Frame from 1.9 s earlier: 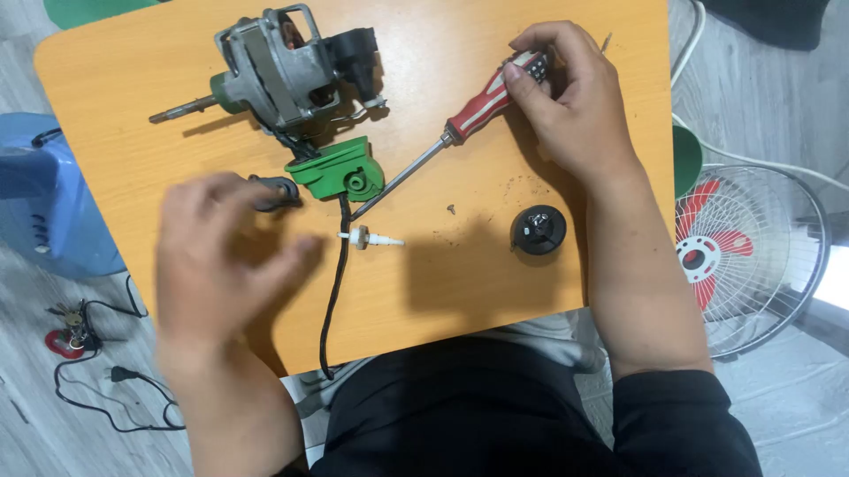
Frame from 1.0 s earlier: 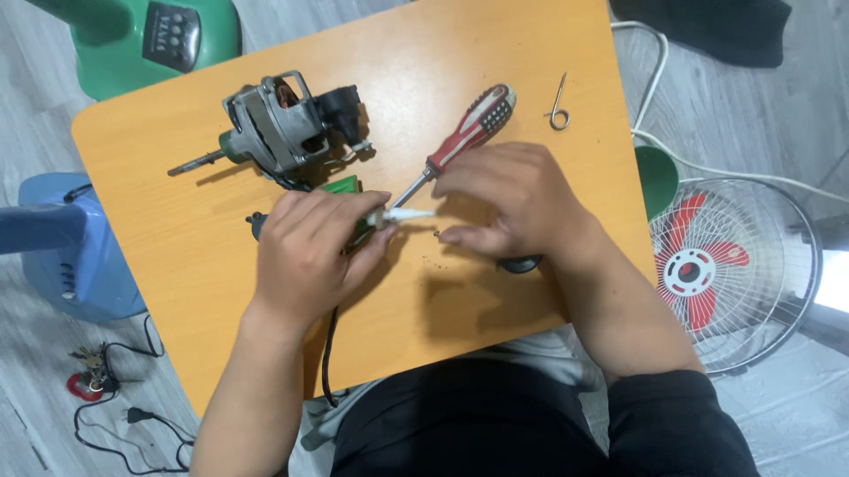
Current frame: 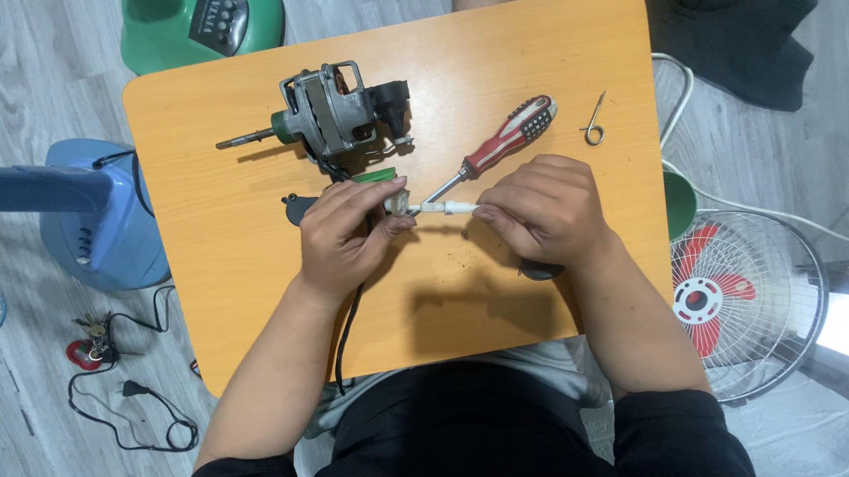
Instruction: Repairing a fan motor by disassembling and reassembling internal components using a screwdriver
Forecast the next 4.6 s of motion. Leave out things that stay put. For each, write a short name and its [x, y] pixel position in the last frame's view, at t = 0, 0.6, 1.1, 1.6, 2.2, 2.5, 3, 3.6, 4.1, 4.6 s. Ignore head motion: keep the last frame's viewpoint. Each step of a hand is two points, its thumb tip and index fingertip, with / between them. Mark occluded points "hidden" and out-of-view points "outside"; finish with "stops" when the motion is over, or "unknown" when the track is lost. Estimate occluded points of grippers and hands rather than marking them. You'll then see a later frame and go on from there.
white plastic gear shaft: [430, 207] [433, 224] [427, 217] [435, 229] [444, 232] [438, 231] [436, 220] [440, 219] [422, 209] [408, 209]
left hand: [414, 216]/[403, 184] [440, 236]/[431, 203] [434, 226]/[425, 199] [439, 241]/[433, 211] [447, 249]/[441, 215] [443, 252]/[433, 212] [411, 217]/[410, 212] [416, 215]/[412, 215] [431, 229]/[416, 200] [425, 227]/[395, 203]
right hand: [479, 203]/[478, 201] [457, 221]/[457, 215] [447, 238]/[451, 198] [456, 232]/[460, 209] [452, 256]/[460, 215] [458, 226]/[465, 214] [460, 226]/[467, 212] [468, 211]/[469, 205] [466, 227]/[465, 205] [468, 238]/[480, 227]

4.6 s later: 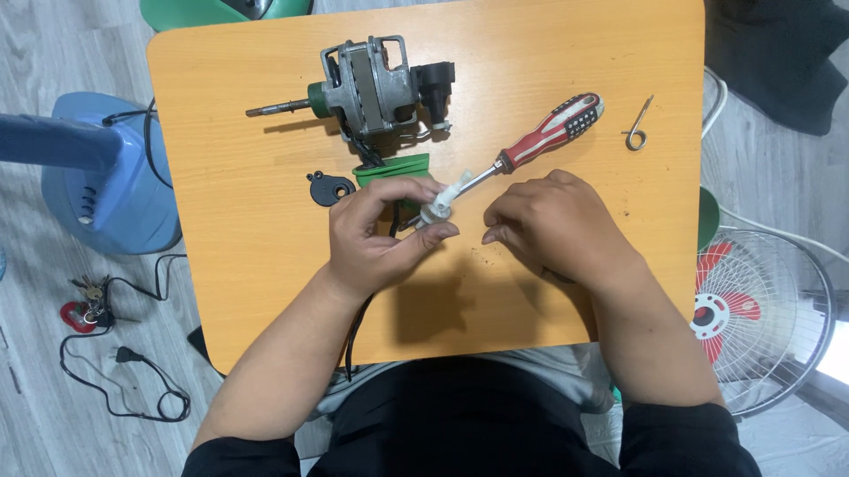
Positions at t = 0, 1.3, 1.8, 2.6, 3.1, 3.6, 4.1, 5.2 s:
white plastic gear shaft: [442, 203] [482, 221] [474, 228] [438, 208] [446, 208] [492, 218] [485, 221] [475, 209]
left hand: [457, 223]/[429, 195] [475, 225]/[472, 225] [482, 251]/[469, 215] [417, 221]/[433, 198] [415, 198]/[450, 201] [485, 231]/[479, 216] [483, 232]/[482, 208] [480, 224]/[468, 200]
right hand: [490, 237]/[503, 226] [475, 231]/[509, 213] [529, 205]/[549, 177] [551, 142]/[568, 110] [541, 146]/[557, 111] [544, 138]/[576, 90] [537, 149]/[557, 116] [501, 209]/[511, 206]

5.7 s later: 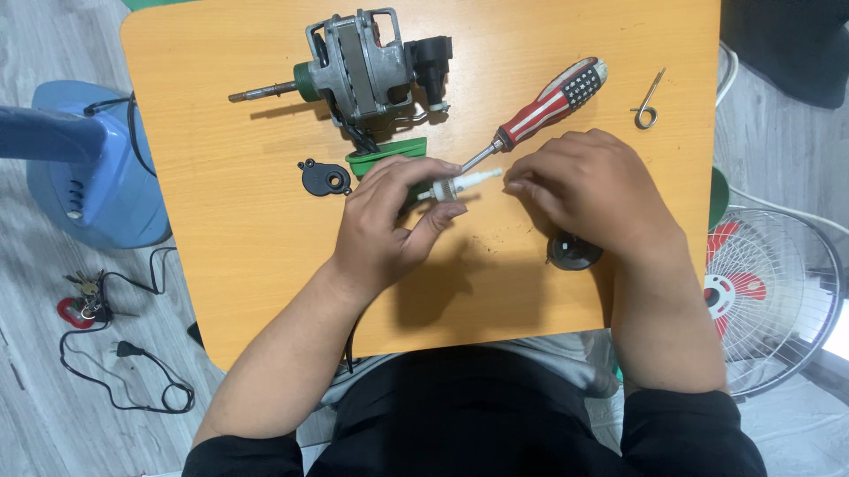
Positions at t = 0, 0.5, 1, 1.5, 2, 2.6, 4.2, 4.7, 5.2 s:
white plastic gear shaft: [458, 184] [475, 206] [485, 205] [489, 196] [507, 157] [493, 153] [487, 155] [494, 177] [491, 188]
left hand: [467, 208]/[446, 170] [475, 219]/[469, 189] [477, 229]/[466, 203] [468, 223]/[459, 195] [459, 240]/[455, 198] [240, 339]/[224, 323] unknown
right hand: [515, 185]/[520, 175] [499, 206]/[491, 191] [519, 201]/[512, 190] [532, 188]/[523, 179] [529, 162]/[524, 154] [521, 155]/[516, 145] [514, 157]/[510, 148] [522, 179]/[519, 169] [516, 190]/[517, 186]

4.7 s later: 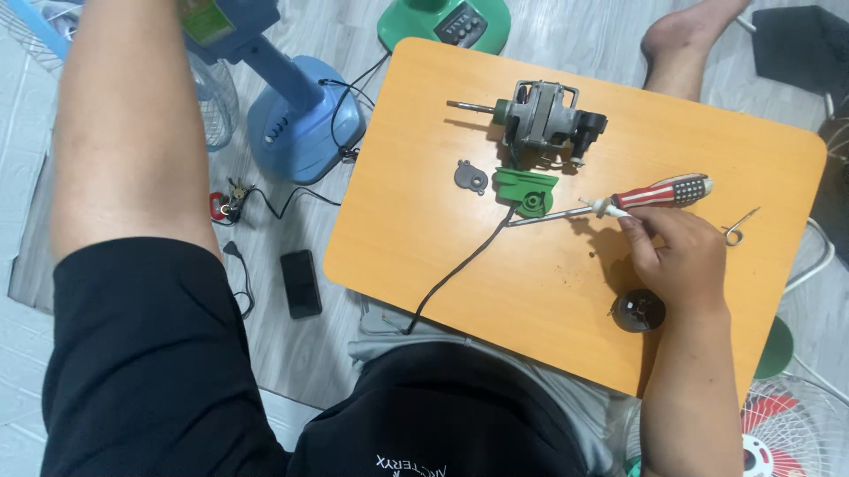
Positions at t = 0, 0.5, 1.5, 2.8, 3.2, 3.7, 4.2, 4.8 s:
white plastic gear shaft: [608, 208] [603, 213] [577, 206] [579, 191] [577, 190] [576, 192] [577, 199] [583, 204]
black plastic oscillation knob: hidden hidden [604, 221] [636, 206] [630, 205] [630, 203] [623, 208] [617, 218]
right hand: [629, 217]/[630, 208] [622, 222]/[624, 219] [596, 222]/[601, 207] [643, 200]/[645, 200] [639, 200]/[639, 200] [638, 199]/[637, 199] [631, 205]/[631, 207] [626, 205]/[614, 208]

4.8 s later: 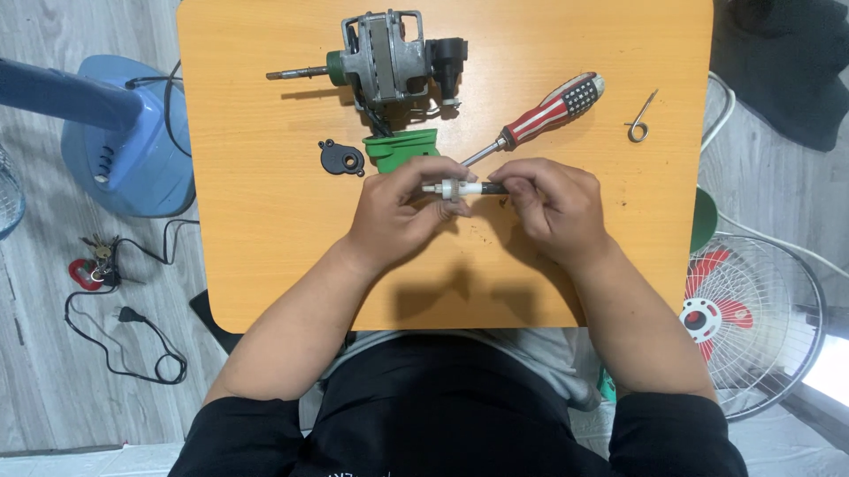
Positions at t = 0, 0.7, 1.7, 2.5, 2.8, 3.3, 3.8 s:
white plastic gear shaft: [459, 188] [457, 190] [462, 178] [462, 192] [457, 195] [461, 195] [469, 208]
black plastic oscillation knob: [501, 188] [497, 205] [514, 185] [524, 192] [515, 193] [520, 196] [520, 204]
left hand: [471, 206]/[464, 172] [452, 186]/[465, 171] [468, 195]/[452, 146] [451, 197]/[465, 188] [449, 197]/[459, 186] [451, 196]/[460, 208] [461, 209]/[460, 208]
right hand: [506, 173]/[495, 177] [502, 207]/[527, 155] [516, 194]/[536, 178] [529, 203]/[548, 183] [519, 203]/[533, 179] [526, 209]/[531, 186] [531, 223]/[519, 198]

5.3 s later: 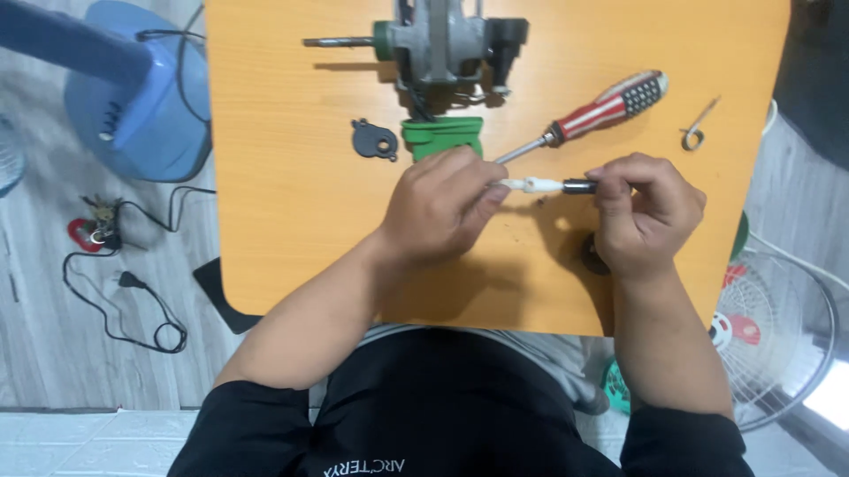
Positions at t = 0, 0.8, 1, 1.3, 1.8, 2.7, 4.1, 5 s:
white plastic gear shaft: [529, 184] [524, 214] [545, 213] [573, 212] [585, 207] [583, 207] [507, 172] [506, 188]
black plastic oscillation knob: [584, 187] hidden outside outside outside outside outside hidden
left hand: [500, 184]/[501, 176] [514, 207]/[506, 207] [505, 213]/[511, 200] [484, 175]/[492, 163] [390, 161]/[398, 151] [364, 196]/[371, 184] [494, 173]/[493, 175] [481, 185]/[488, 174]
right hand: [603, 172]/[602, 180] outside outside outside outside outside outside [545, 205]/[541, 198]

